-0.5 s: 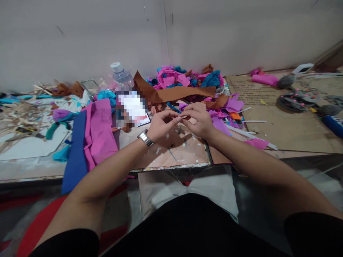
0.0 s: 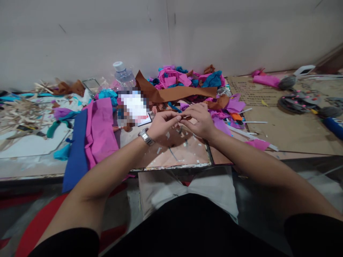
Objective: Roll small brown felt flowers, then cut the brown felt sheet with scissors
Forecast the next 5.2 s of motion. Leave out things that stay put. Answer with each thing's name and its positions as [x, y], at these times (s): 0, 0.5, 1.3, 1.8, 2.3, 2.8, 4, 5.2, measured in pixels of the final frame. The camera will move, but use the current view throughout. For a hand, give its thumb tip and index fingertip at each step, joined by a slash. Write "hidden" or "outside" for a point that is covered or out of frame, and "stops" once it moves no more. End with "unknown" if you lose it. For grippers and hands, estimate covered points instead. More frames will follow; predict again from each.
small rolled brown felt strip: [183, 117] [183, 117] [182, 118] [181, 121] [182, 120] [182, 121] [178, 123] [181, 119]
left hand: [184, 117]/[182, 120] [183, 118]/[179, 124] [182, 117]/[180, 123] [181, 123]/[176, 128] [181, 122]/[177, 128] [183, 123]/[177, 128] [181, 127]/[176, 129] [183, 123]/[180, 122]
right hand: [179, 121]/[179, 117] [179, 120]/[178, 117] [181, 118]/[182, 118] [178, 126]/[175, 120] [178, 123]/[179, 120] [177, 124]/[180, 122] [178, 126]/[175, 125] [180, 119]/[178, 118]

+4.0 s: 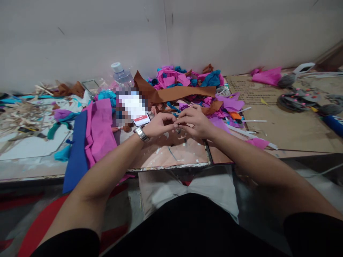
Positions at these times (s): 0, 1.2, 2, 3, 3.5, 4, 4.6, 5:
left hand: [180, 127]/[176, 129] [182, 122]/[179, 121] [180, 119]/[176, 126] [181, 121]/[177, 125] [182, 123]/[178, 124] [181, 122]/[177, 126] [182, 125]/[177, 123] [182, 124]/[178, 120]
right hand: [177, 126]/[175, 125] [179, 119]/[177, 118] [177, 123]/[177, 120] [177, 122]/[178, 120] [179, 121]/[176, 119] [179, 121]/[178, 121] [179, 121]/[175, 120] [179, 121]/[177, 117]

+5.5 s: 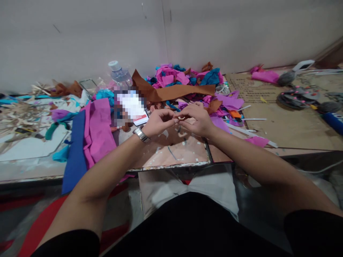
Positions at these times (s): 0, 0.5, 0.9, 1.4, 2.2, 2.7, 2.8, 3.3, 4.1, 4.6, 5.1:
left hand: [180, 121]/[177, 121] [180, 125]/[176, 124] [180, 126]/[176, 125] [181, 124]/[177, 123] [180, 119]/[175, 110] [179, 117]/[176, 113] [179, 118]/[177, 114] [179, 117]/[176, 113] [179, 121]/[178, 114] [180, 121]/[180, 115] [178, 118]/[177, 114]

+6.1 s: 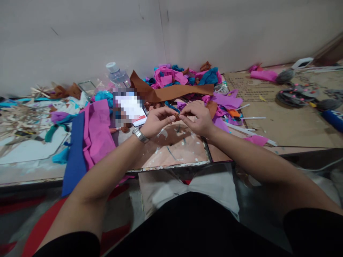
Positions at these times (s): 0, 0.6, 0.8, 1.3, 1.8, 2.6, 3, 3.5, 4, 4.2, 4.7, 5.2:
left hand: [177, 118]/[177, 115] [180, 124]/[177, 115] [180, 125]/[177, 116] [180, 124]/[178, 117] [179, 124]/[178, 116] [177, 122]/[174, 106] [177, 122]/[176, 115] [176, 120]/[172, 111] [177, 121]/[174, 110] [177, 120]/[174, 109] [175, 117]/[170, 108] [176, 116]/[172, 111]

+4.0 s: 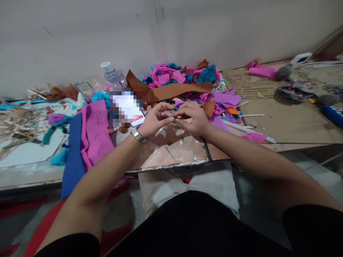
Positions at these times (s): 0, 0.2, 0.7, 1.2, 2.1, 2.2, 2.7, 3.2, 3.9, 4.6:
left hand: [175, 120]/[172, 110] [175, 119]/[171, 108] [172, 116]/[168, 107] [173, 115]/[170, 110] [178, 121]/[173, 113] [178, 121]/[173, 113] [177, 124]/[170, 116] [177, 123]/[174, 117] [175, 117]/[171, 118] [177, 119]/[173, 114]
right hand: [174, 120]/[174, 117] [174, 119]/[176, 118] [176, 117]/[175, 117] [176, 117]/[175, 119] [178, 114]/[178, 114] [178, 114]/[177, 115] [175, 120]/[172, 116] [175, 118]/[173, 115] [175, 116]/[175, 111] [173, 122]/[173, 117]

